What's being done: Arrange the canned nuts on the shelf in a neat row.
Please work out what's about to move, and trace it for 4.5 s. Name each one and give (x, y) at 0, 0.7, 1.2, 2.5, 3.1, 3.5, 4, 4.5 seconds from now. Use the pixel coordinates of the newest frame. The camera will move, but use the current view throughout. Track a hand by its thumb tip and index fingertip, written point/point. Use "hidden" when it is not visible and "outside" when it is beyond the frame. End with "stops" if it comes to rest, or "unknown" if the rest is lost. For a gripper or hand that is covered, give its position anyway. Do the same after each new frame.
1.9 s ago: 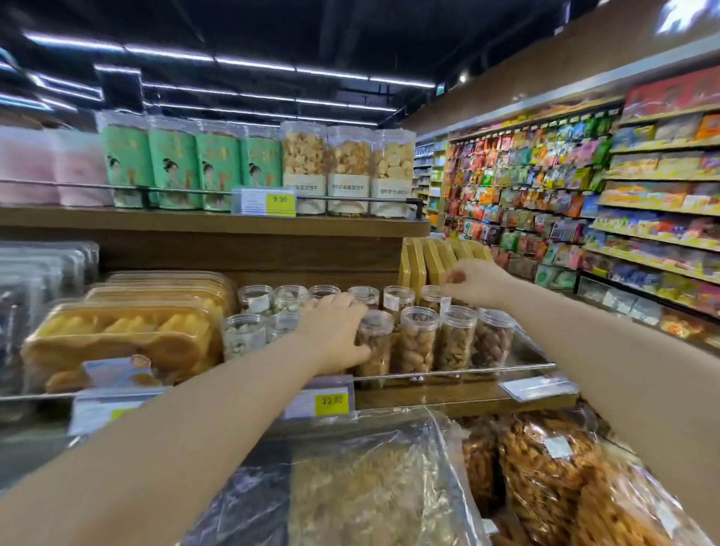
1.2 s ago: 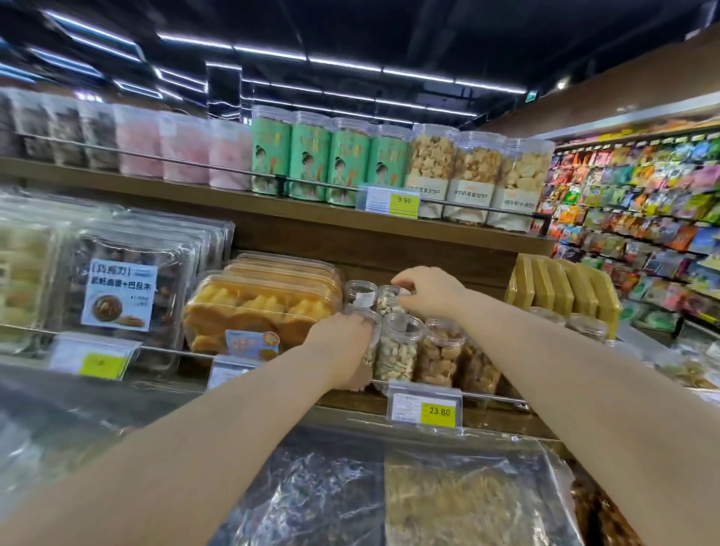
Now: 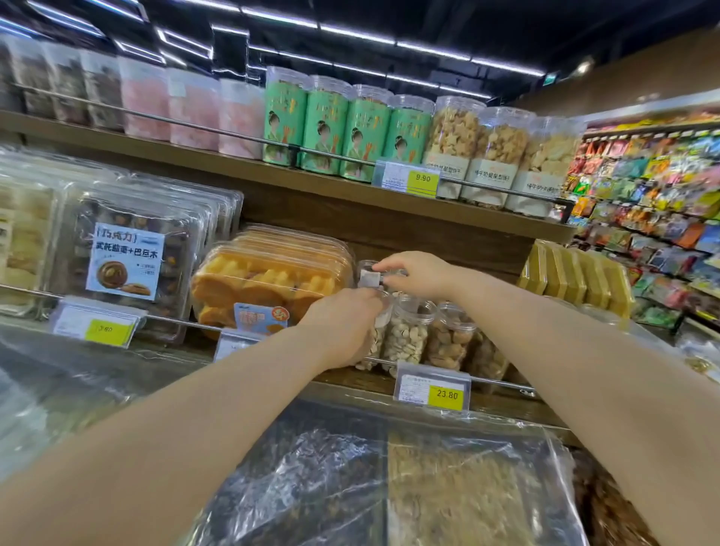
clear jar of pistachios: (395, 284) (399, 285) (403, 286) (408, 284) (407, 283) (411, 276) stops
left hand: (367, 325)/(390, 291) (332, 390)/(334, 355) (371, 351)/(376, 332) (381, 317)/(395, 298) (382, 318)/(399, 295) (380, 316)/(397, 289) (379, 310)/(395, 294) (376, 310)/(394, 294)
right hand: (383, 278)/(373, 266) (365, 313)/(364, 294) (390, 294)/(382, 269) (412, 287)/(405, 275) (400, 269)/(407, 275) (420, 306)/(405, 286) (415, 308)/(413, 297) (418, 320)/(418, 297)

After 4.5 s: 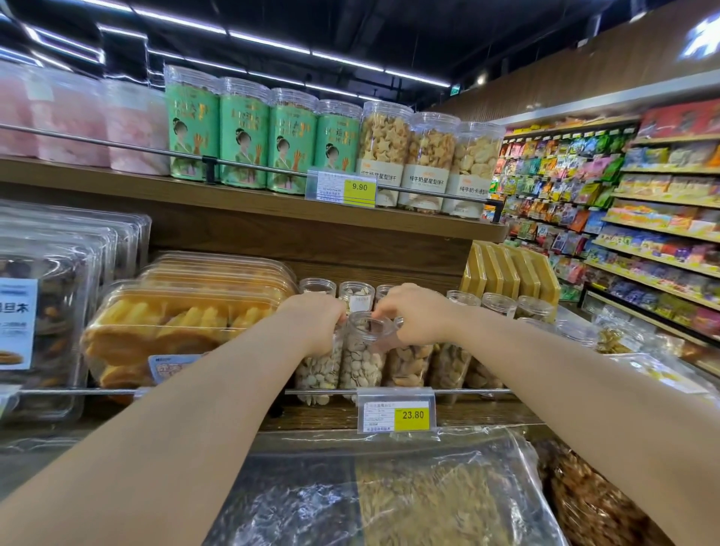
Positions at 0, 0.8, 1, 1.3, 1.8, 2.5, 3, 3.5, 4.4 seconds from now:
left hand: (326, 336)/(344, 314) (329, 339)/(346, 312) (342, 351)/(346, 313) (385, 342)/(382, 306) (388, 336)/(383, 319) stops
right hand: (373, 341)/(370, 314) (362, 358)/(376, 319) (377, 353)/(369, 312) (411, 303)/(404, 281) (388, 304)/(383, 285) (387, 302)/(389, 290) (405, 301)/(396, 291) (415, 338)/(416, 323) (418, 356)/(405, 314)

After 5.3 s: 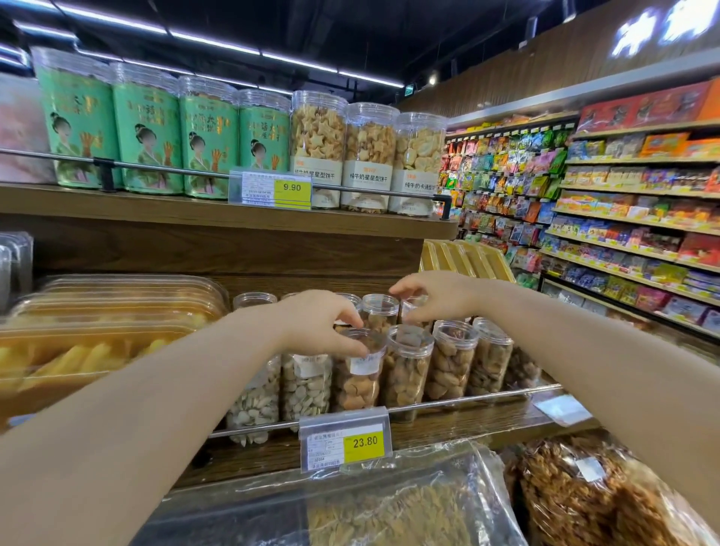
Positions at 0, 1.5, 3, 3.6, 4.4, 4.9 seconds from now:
clear jar of almonds: (416, 310) (383, 316) (384, 305) stops
left hand: (372, 347)/(368, 321) (372, 360)/(375, 341) (376, 360)/(377, 341) (375, 357)/(377, 339) (388, 367)/(384, 335) (416, 354)/(415, 326)
right hand: (399, 318)/(387, 288) (384, 324)/(372, 301) (405, 346)/(399, 331) (416, 353)/(395, 324) (426, 366)/(405, 317) (407, 303)/(417, 292)

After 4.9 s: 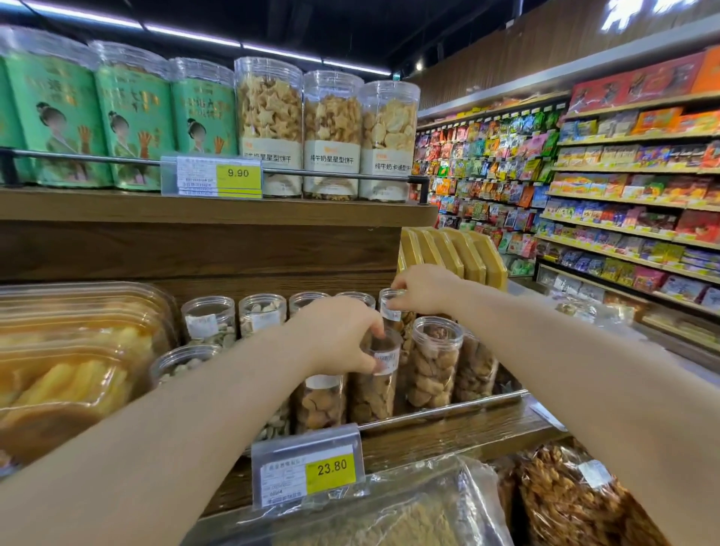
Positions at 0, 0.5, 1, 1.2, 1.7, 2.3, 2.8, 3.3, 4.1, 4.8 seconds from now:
clear jar of pecans: (433, 362) (433, 362) (433, 362) (431, 364) (427, 368) (424, 368) (423, 368) (424, 374) stops
left hand: (388, 360)/(389, 327) (384, 360)/(388, 330) (384, 361)/(389, 331) (386, 361)/(389, 332) (387, 360)/(389, 329) (386, 359)/(389, 329) (404, 373)/(392, 332) (443, 347)/(449, 331) stops
right hand: (383, 300)/(395, 286) (397, 320)/(386, 298) (446, 342)/(417, 309) (443, 353)/(421, 317) (446, 344)/(416, 324) (427, 368)/(415, 327) (436, 368)/(418, 299) (459, 295)/(446, 274) (439, 295)/(436, 287) (481, 337)/(468, 324)

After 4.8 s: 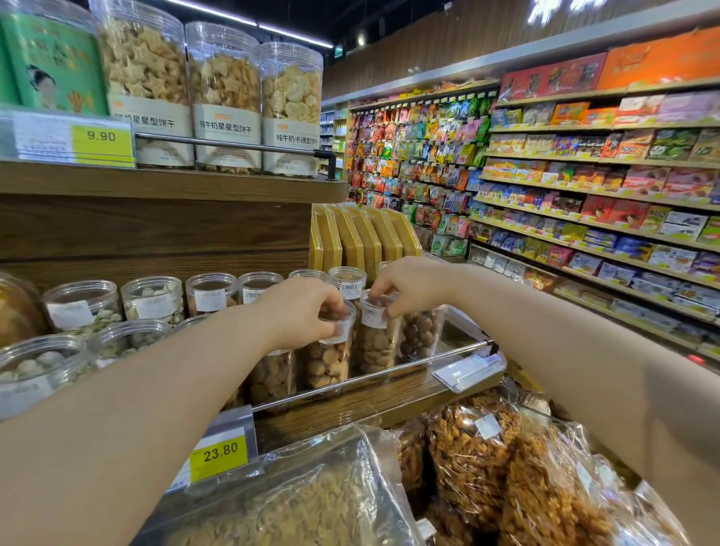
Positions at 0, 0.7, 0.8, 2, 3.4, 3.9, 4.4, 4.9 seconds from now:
clear jar of dark round nuts: (393, 272) (393, 272) (393, 272) (390, 283) (380, 280) stops
left hand: (344, 324)/(351, 310) (346, 324)/(352, 310) (349, 330)/(352, 309) (381, 315)/(386, 301) (384, 315)/(385, 301) (383, 315)/(384, 300) (383, 315)/(385, 301) (367, 311)/(380, 292)
right hand: (382, 311)/(374, 300) (379, 335)/(362, 291) (383, 338)/(360, 280) (379, 261)/(384, 261) (402, 291)/(421, 297) (416, 314)/(406, 291) (419, 329)/(401, 288) (411, 320)/(387, 263)

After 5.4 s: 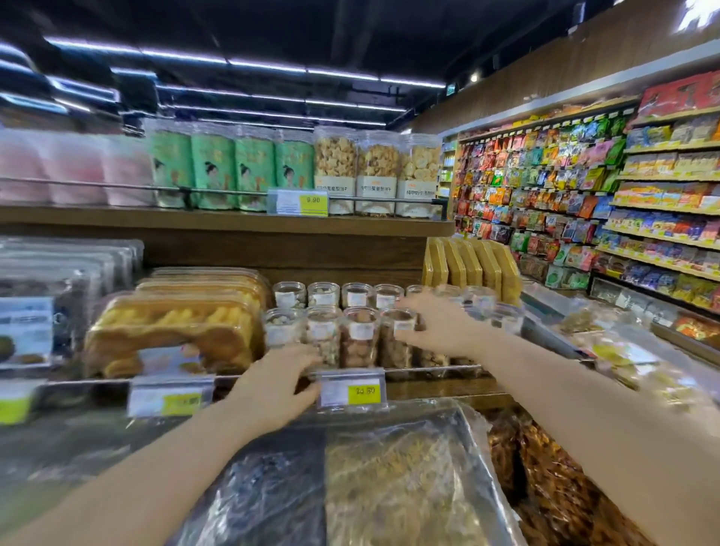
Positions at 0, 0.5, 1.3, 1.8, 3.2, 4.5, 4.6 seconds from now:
clear jar of almonds: (397, 338) (397, 338) (397, 338) (397, 338) (386, 326) stops
clear jar of pecans: (434, 356) (434, 356) (434, 356) (434, 356) (434, 356) (428, 325) (426, 323)
clear jar of almonds: (469, 339) (468, 341) (468, 341) (468, 341) (468, 341) (459, 326) (457, 325)
left hand: (326, 377)/(328, 345) (294, 396)/(284, 359) (302, 368)/(293, 330) (318, 374)/(324, 342) (369, 370)/(368, 337) (454, 371)/(445, 336) (452, 369)/(443, 334)
right hand: (395, 332)/(391, 300) (316, 388)/(321, 362) (316, 364)/(322, 346) (344, 358)/(344, 360) (381, 349)/(390, 332) (458, 350)/(467, 330) (458, 348)/(466, 329)

